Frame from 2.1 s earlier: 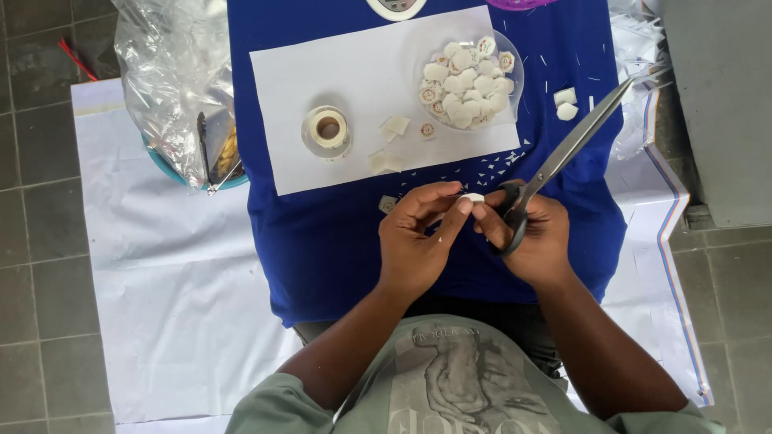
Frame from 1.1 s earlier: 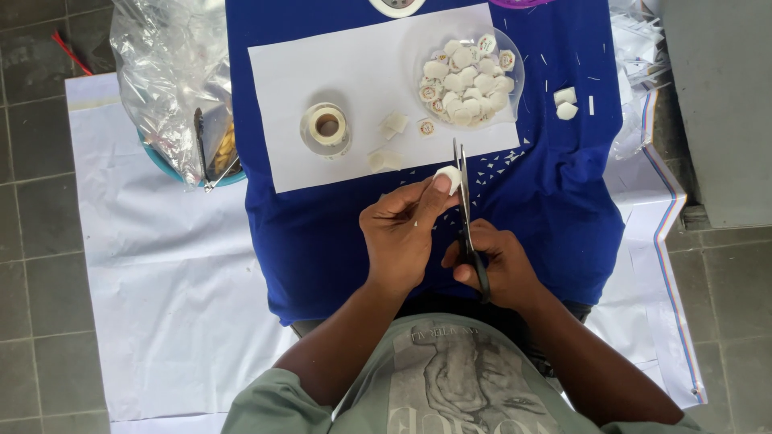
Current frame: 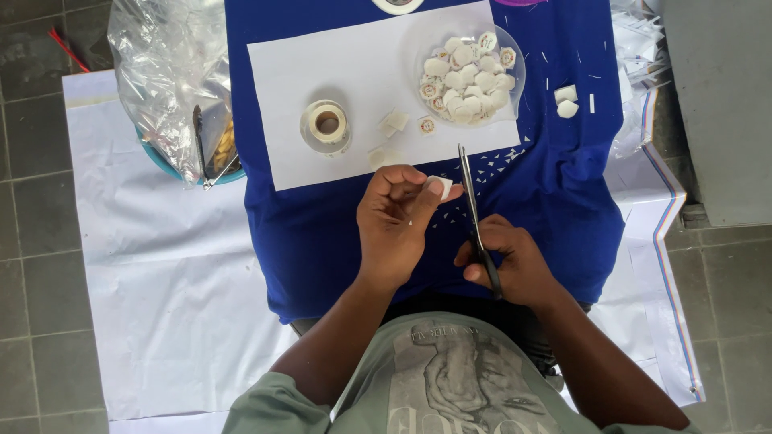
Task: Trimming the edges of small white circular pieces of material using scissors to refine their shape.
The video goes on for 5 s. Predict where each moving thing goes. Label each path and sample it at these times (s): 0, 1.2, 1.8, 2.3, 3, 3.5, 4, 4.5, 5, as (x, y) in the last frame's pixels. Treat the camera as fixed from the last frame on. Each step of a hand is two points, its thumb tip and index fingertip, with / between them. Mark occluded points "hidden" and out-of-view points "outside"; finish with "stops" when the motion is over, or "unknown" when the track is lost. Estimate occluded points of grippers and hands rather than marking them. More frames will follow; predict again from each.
black-handled scissors: (475, 223) (473, 230) (486, 219) (500, 207) (488, 212) (486, 213) (479, 221) stops
small white piece with round print: (426, 125) (426, 125) (426, 125) (426, 125) (426, 125) (439, 145) (452, 165) stops
left hand: (439, 186)/(429, 177) (441, 192)/(427, 177) (432, 182)/(433, 171) (452, 83)/(449, 70) (426, 174)/(421, 152) (432, 161)/(432, 154) (451, 163)/(449, 166) stops
right hand: (460, 280)/(460, 264) (471, 290)/(469, 271) (472, 269)/(483, 266) (481, 247)/(486, 248) (469, 241)/(480, 247) (469, 241)/(480, 248) (465, 267)/(466, 258) (470, 268)/(473, 264) (472, 271)/(474, 265)

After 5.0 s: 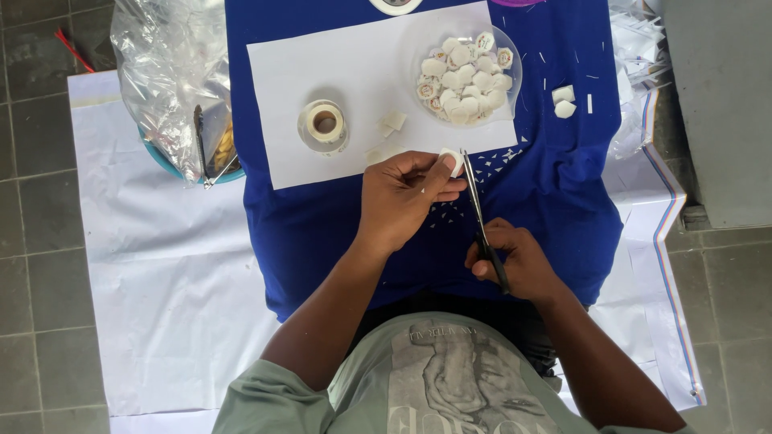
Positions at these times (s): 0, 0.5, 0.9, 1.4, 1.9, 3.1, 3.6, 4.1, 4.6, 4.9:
black-handled scissors: (480, 221) (478, 218) (474, 220) (485, 213) (542, 175) (472, 224) (470, 222) (475, 217) (468, 225) (468, 222)
small white piece with round print: (451, 162) (450, 160) (440, 152) (446, 155) (470, 197) (445, 178) (446, 179) (431, 173) stops
left hand: (449, 161)/(448, 165) (447, 158)/(447, 157) (442, 156)/(442, 153) (447, 161)/(454, 163) (465, 205)/(468, 186) (440, 174)/(434, 162) (441, 177)/(435, 164) (428, 173)/(426, 163) (436, 174)/(429, 173) (436, 174)/(433, 163)
right hand: (468, 270)/(470, 264) (465, 264)/(473, 264) (460, 269)/(464, 261) (453, 250)/(456, 248) (468, 204)/(473, 205) (454, 271)/(459, 265) (452, 268)/(466, 273) (454, 260)/(469, 266) (451, 275)/(459, 264) (454, 271)/(467, 271)

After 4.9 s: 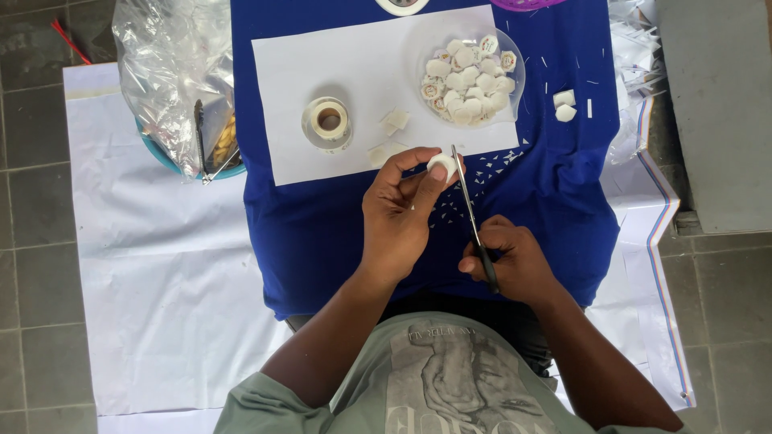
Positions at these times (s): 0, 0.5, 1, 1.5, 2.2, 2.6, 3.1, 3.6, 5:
black-handled scissors: (470, 219) (469, 219) (468, 224) (492, 203) (488, 212) (481, 214) (472, 214) (468, 235) (474, 242)
small white piece with round print: (442, 166) (430, 158) (434, 168) (445, 120) hidden hidden hidden hidden hidden
small white piece: hidden hidden hidden (410, 224) (410, 224) (410, 224) (421, 218) (445, 183) (440, 202)
left hand: (443, 169)/(440, 158) (430, 167)/(424, 162) (444, 175)/(435, 170) (447, 129)/(437, 122) (421, 215)/(423, 208) (403, 222)/(408, 214) (419, 216)/(417, 214) (443, 188)/(417, 176) (434, 201)/(409, 159)
right hand: (456, 267)/(468, 268) (452, 269)/(461, 262) (450, 276)/(460, 266) (467, 239)/(478, 246) (466, 236)/(475, 245) (462, 237)/(472, 246) (460, 242)/(469, 250) (455, 300)/(449, 270) (473, 306)/(473, 288)

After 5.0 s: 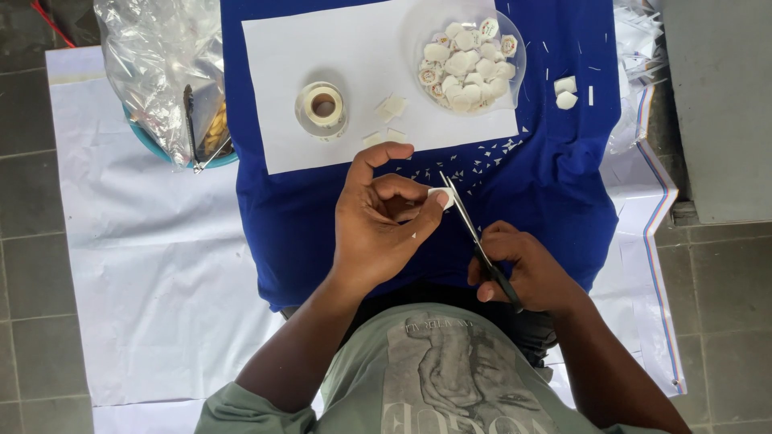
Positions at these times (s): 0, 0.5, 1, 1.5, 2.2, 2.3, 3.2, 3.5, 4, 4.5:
black-handled scissors: (475, 237) (477, 236) (481, 230) (474, 234) (472, 230) (473, 230) (472, 235) (481, 226) (477, 230) (488, 210)
small white piece: (442, 198) (441, 197) (428, 188) (439, 191) (441, 184) (442, 185) (436, 186) (440, 179) (443, 180) (451, 133)
left hand: (436, 197)/(409, 152) (438, 196)/(423, 171) (434, 195)/(427, 177) (436, 189)/(428, 173) (438, 186)/(427, 180) (437, 187)/(431, 176) (431, 184)/(415, 134) (430, 178)/(420, 138) (433, 179)/(419, 137) (440, 128)/(434, 87)
right hand: (474, 304)/(473, 285) (475, 298)/(484, 285) (476, 291)/(481, 281) (474, 303)/(473, 285) (465, 293)/(468, 280) (465, 291)/(469, 281) (466, 293)/(477, 282) (469, 282)/(479, 277) (468, 288)/(478, 278) (470, 248)/(481, 255)

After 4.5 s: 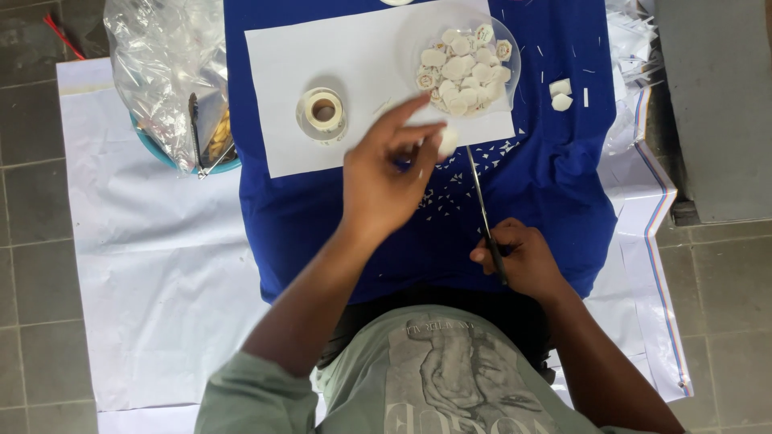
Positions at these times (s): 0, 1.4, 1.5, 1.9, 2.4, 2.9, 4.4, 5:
black-handled scissors: (485, 217) (472, 225) (473, 227) (474, 230) stops
small white piece: (395, 218) (395, 218) (395, 218) (395, 218) (426, 196) (439, 191) (441, 173) (439, 174)
left hand: (435, 138)/(428, 99) (328, 291)/(327, 288) (383, 216)/(384, 197) (395, 224)/(392, 214) (427, 199)/(419, 186) (440, 191)/(425, 180) (438, 178)/(430, 175) (438, 181)/(428, 176)
right hand: (468, 254)/(480, 261) (459, 252)/(472, 257) (459, 251)/(474, 258) (458, 252)/(472, 257) (453, 278)/(456, 264) (460, 292)/(464, 280) (450, 287)/(451, 274) (448, 287)/(454, 278)

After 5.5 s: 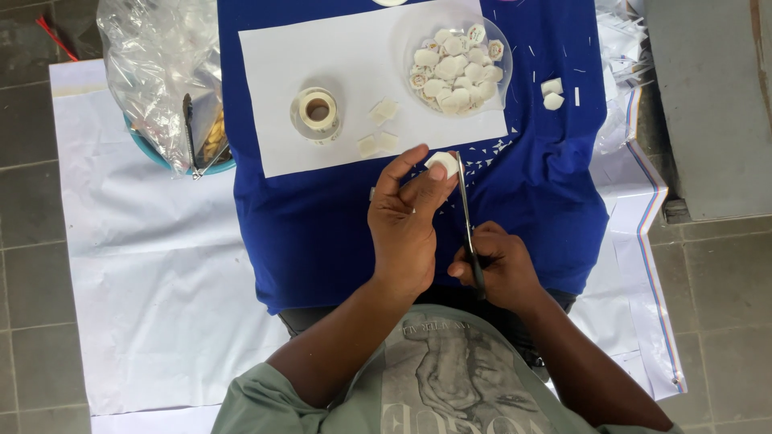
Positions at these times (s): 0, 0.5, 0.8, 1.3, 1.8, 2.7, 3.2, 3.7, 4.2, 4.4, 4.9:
black-handled scissors: (467, 224) (472, 221) (469, 220) (470, 222) (457, 225) (467, 224) (462, 229) (466, 225) (486, 221) (473, 229) (461, 229)
small white piece: (442, 164) (433, 164) (431, 157) (434, 155) (438, 157) (426, 173) (440, 165) (437, 162) (426, 96) hidden hidden
left hand: (442, 173)/(431, 153) (436, 167)/(428, 160) (434, 163)/(430, 156) (433, 164)/(436, 151) (440, 169)/(440, 151) (432, 173)/(425, 170) (439, 175)/(437, 171) (440, 172)/(438, 162) (429, 103)/(417, 69) (383, 122)/(385, 107) (366, 153)/(356, 134)
right hand: (445, 271)/(458, 271) (450, 264)/(463, 267) (449, 264)/(461, 263) (448, 270)/(456, 261) (434, 274)/(438, 263) (443, 273)/(454, 267) (442, 285)/(446, 270) (441, 278)/(445, 271) (461, 258)/(469, 260) (451, 257)/(461, 261) (445, 257)/(457, 259)

